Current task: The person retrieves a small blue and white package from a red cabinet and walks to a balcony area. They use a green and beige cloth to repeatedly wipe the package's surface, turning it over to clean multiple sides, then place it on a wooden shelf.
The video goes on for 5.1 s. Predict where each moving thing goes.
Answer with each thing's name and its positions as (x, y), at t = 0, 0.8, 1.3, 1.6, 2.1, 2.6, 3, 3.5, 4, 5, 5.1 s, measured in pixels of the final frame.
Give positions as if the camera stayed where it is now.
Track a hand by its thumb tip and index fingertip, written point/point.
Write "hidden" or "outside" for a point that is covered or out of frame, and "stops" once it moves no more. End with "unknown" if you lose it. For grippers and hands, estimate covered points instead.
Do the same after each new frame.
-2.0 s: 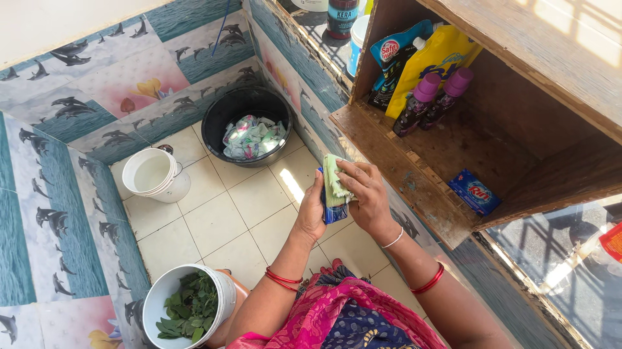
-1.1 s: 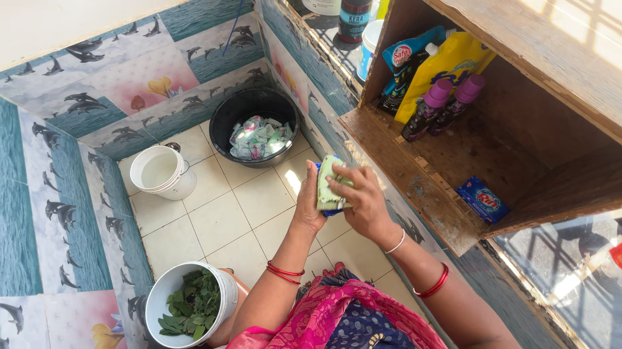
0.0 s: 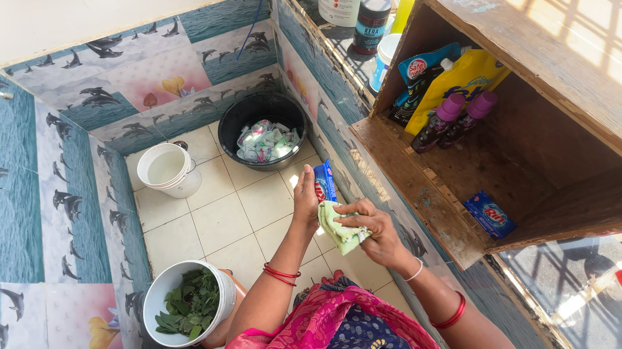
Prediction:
blue and white soap package: (325, 185) (329, 186) (337, 193) (333, 186) (334, 197) (334, 197) (324, 180) (339, 198) (326, 184) (332, 196) (355, 183)
green and beige cloth: (342, 228) (343, 226) (341, 192) (337, 226) (341, 181) (345, 183) (338, 211) (360, 184) (350, 219) (354, 200) (344, 203)
left hand: (306, 167)/(321, 176) (315, 172)/(327, 182) (317, 170)/(342, 170) (310, 166)/(340, 166) (314, 169)/(340, 172) (315, 171)/(343, 174) (308, 166)/(331, 167) (324, 168)/(339, 174) (305, 168)/(324, 172) (341, 199)/(341, 187) (346, 201)/(343, 189)
right hand: (350, 234)/(335, 222) (346, 232)/(339, 222) (359, 207)/(339, 187) (353, 235)/(332, 221) (351, 193)/(341, 172) (362, 198)/(344, 172) (354, 222)/(335, 204) (362, 192)/(353, 175) (359, 227)/(345, 212) (362, 206)/(353, 196) (362, 211)/(346, 198)

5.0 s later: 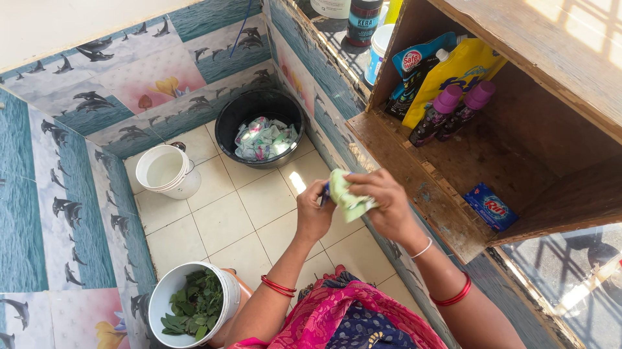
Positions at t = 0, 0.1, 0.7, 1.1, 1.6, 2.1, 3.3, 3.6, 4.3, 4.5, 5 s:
blue and white soap package: (328, 192) (350, 178) (345, 194) (355, 192) (352, 193) (346, 204) (335, 199) (344, 182) (332, 196) (346, 180) (335, 195)
green and beige cloth: (349, 196) (339, 199) (367, 190) (374, 187) (372, 189) (371, 196) (351, 185) (338, 197) (350, 186) (339, 198) (355, 179)
left hand: (337, 195)/(336, 183) (341, 197)/(337, 185) (348, 193)/(337, 179) (351, 194)/(349, 181) (336, 182)/(336, 185) (330, 185)/(333, 182) (338, 204)/(336, 190) (331, 202)/(329, 190) (333, 202)/(331, 187) (329, 202)/(330, 190) (329, 205)/(339, 191)
right hand: (357, 201)/(347, 192) (357, 207)/(341, 194) (357, 207)/(355, 185) (358, 206)/(358, 194) (354, 205)/(356, 194) (353, 210)/(355, 199) (367, 195)/(347, 175) (351, 210)/(340, 192) (363, 197)/(350, 178) (355, 212)/(340, 196) (362, 190)/(354, 176)

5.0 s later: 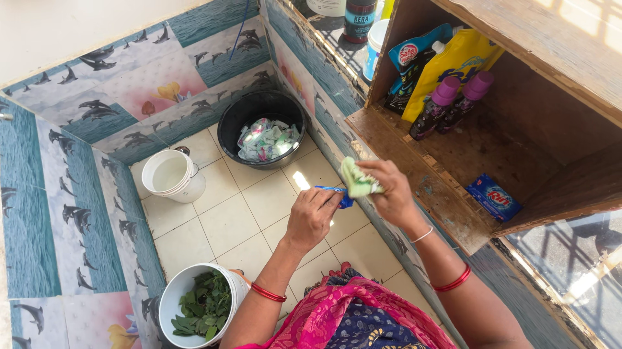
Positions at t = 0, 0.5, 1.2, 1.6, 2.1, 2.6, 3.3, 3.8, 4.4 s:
blue and white soap package: (337, 196) (337, 194) (337, 192) (337, 192) (328, 183) (320, 181) (320, 176) (349, 181) (344, 199)
green and beige cloth: (358, 179) (349, 198) (356, 190) (357, 190) (364, 183) (354, 179) (347, 200) (379, 190) (366, 189)
left hand: (332, 206)/(342, 193) (332, 201)/(335, 186) (334, 200)/(334, 185) (334, 200)/(335, 186) (329, 189)/(319, 182) (315, 182)/(318, 178) (315, 178)/(321, 176) (351, 191)/(342, 180) (343, 185)/(337, 194)
right hand: (365, 190)/(356, 177) (363, 209)/(350, 197) (373, 204)/(357, 186) (374, 203)/(358, 185) (373, 193)/(365, 177) (356, 195)/(349, 181) (353, 214)/(347, 195) (365, 188)/(375, 175) (358, 192)/(356, 184)

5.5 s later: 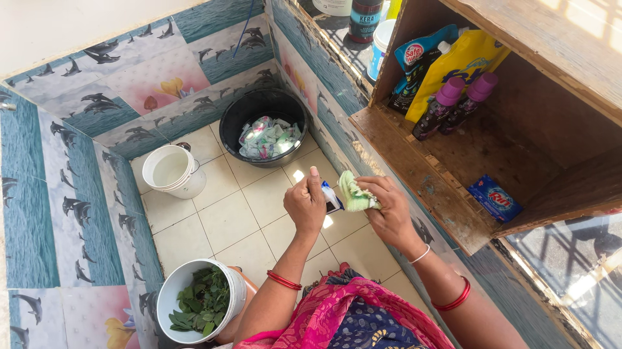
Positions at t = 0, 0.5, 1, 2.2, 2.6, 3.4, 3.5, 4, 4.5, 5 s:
blue and white soap package: (329, 198) (328, 194) (326, 190) (330, 202) (331, 200) (329, 197) (335, 202) (321, 186) (329, 194) (326, 192)
green and beige cloth: (354, 193) (333, 192) (339, 195) (347, 199) (347, 211) (358, 194) (350, 194) (341, 226) (342, 201) (360, 205)
left hand: (314, 170)/(316, 194) (310, 172)/(310, 164) (308, 170)/(310, 161) (319, 167)/(329, 158) (321, 166)/(328, 160) (300, 175)/(326, 181) (310, 176)/(337, 184) (299, 169)/(317, 179) (308, 171)/(325, 182) (304, 174)/(323, 172)
right hand: (366, 207)/(356, 186) (350, 207)/(335, 185) (354, 208)/(339, 189) (363, 209)/(342, 195) (359, 216)/(342, 208) (366, 207)/(356, 186) (363, 206)/(348, 186) (359, 235)/(336, 220) (353, 208)/(337, 195) (374, 214)/(356, 199)

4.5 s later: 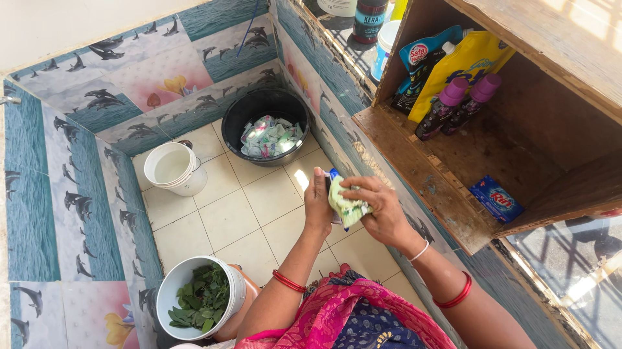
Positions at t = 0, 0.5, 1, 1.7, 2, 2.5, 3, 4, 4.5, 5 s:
blue and white soap package: (334, 194) (332, 192) (334, 186) (337, 188) (357, 220) (335, 179) (352, 193) (356, 197) (351, 201) (341, 179)
green and beige cloth: (348, 202) (366, 206) (353, 202) (357, 221) (357, 195) (377, 207) (389, 191) (389, 191) (388, 193) (370, 219)
left hand: (314, 171)/(331, 182) (311, 173)/(329, 172) (310, 169)/(333, 158) (310, 168)/(337, 159) (337, 177)/(364, 172) (308, 169)/(316, 158) (360, 206)/(351, 183) (370, 200)/(352, 180) (347, 187)/(352, 187) (331, 180)/(332, 166)
right hand: (359, 209)/(343, 195) (379, 216)/(362, 200) (370, 218)/(352, 198) (370, 231)/(354, 214) (369, 207)/(357, 188) (380, 204)/(377, 193) (391, 180)/(388, 171) (394, 180)/(390, 169) (392, 186)/(391, 174) (370, 223)/(356, 187)

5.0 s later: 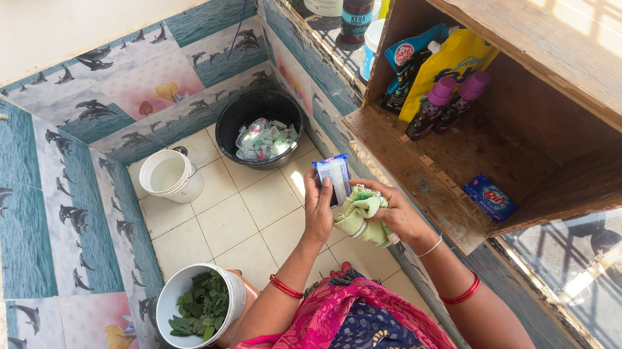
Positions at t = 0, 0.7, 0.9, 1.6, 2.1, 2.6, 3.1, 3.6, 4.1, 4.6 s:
blue and white soap package: (333, 178) (335, 175) (335, 175) (332, 174) (329, 173) (334, 178) (344, 178) (347, 182) stops
green and beige cloth: (364, 216) (359, 224) (360, 223) (359, 224) (361, 226) (367, 220) (366, 207) (364, 204) (355, 206) (357, 205)
left hand: (324, 180)/(324, 165) (326, 182)/(324, 163) (325, 181)/(323, 163) (334, 180)/(326, 165) (327, 177)/(324, 165) (341, 183)/(323, 156) (341, 185)/(330, 158) (340, 173)/(338, 161) stops
right hand: (365, 220)/(349, 185) (360, 230)/(346, 184) (362, 229)/(344, 186) (356, 226)/(341, 194) (362, 232)/(343, 189) (367, 225)/(350, 202) (367, 219)/(351, 209) (354, 212)/(348, 207) (353, 205)/(344, 205) (354, 211)/(345, 207)

